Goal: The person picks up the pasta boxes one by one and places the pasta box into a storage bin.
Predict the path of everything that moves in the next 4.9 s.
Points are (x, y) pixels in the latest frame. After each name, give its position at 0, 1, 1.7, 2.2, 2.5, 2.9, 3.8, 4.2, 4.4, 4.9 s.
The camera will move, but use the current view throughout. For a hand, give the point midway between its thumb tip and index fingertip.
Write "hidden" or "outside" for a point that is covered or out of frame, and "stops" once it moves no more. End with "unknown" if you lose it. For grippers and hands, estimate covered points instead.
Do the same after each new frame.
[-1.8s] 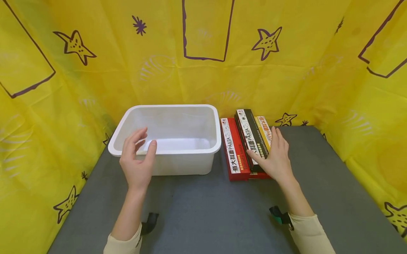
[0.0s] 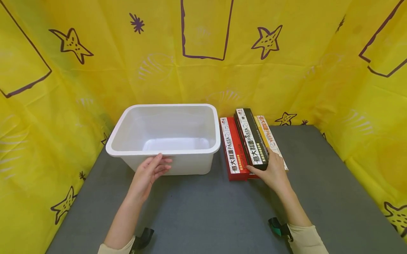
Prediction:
black pasta box: (252, 138) (259, 132) (263, 132) (262, 120) (249, 116) (231, 118) (205, 125) (201, 128) (200, 128) (189, 129)
right hand: (256, 157) (271, 145) (285, 141) (293, 130) (284, 124) (265, 120) (221, 114) (212, 113) (213, 113) (204, 114)

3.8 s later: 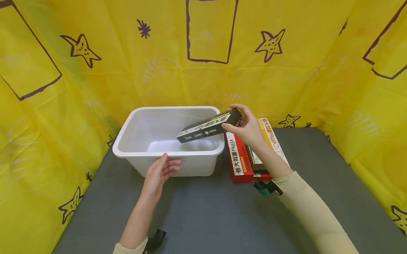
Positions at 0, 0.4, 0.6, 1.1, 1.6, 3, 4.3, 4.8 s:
black pasta box: (209, 126) (205, 129) (204, 129) (193, 130) (185, 135) (179, 145) stops
right hand: (225, 115) (216, 115) (217, 115) (208, 116) (202, 115) (243, 123) (277, 148) (277, 157)

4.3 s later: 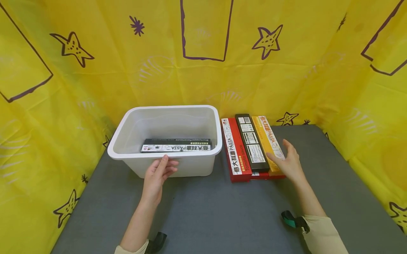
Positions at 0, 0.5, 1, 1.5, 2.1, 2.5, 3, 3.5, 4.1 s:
yellow pasta box: (269, 143) (269, 143) (268, 143) (269, 143) (271, 143) (272, 141) (274, 139) (274, 136) (276, 137)
right hand: (276, 146) (275, 156) (275, 163) (274, 165) (279, 165) (283, 162) (286, 156) (288, 150) (290, 148)

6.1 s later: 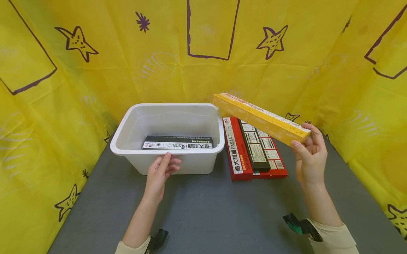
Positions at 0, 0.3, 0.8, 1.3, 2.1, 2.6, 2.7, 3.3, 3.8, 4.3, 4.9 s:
yellow pasta box: (261, 119) (246, 120) (225, 124) (211, 127) (199, 130) (188, 129) (187, 129) (179, 128) (178, 138) stops
right hand: (297, 132) (284, 129) (258, 126) (236, 122) (217, 121) (210, 118) (209, 118) (203, 118) (205, 114) (220, 114) (238, 124)

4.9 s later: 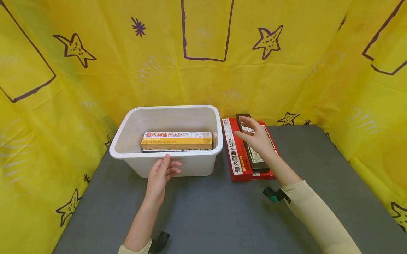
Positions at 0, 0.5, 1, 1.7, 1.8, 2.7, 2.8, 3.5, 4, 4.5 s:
black pasta box: (251, 147) (251, 147) (251, 147) (251, 140) stops
right hand: (236, 125) (246, 134) (255, 143) (258, 154) (257, 155) (257, 157) (258, 157) (262, 156) (262, 161) (264, 161)

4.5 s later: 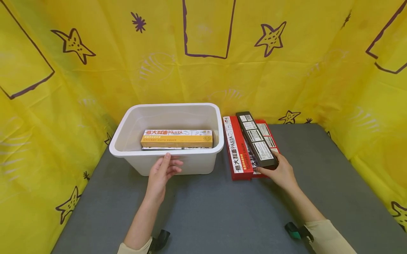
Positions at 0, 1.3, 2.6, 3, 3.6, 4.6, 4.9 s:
black pasta box: (257, 140) (265, 134) (266, 124) (259, 117) (236, 117) (209, 127) (206, 129)
right hand: (265, 160) (280, 145) (296, 133) (291, 125) (269, 121) (234, 122) (228, 123)

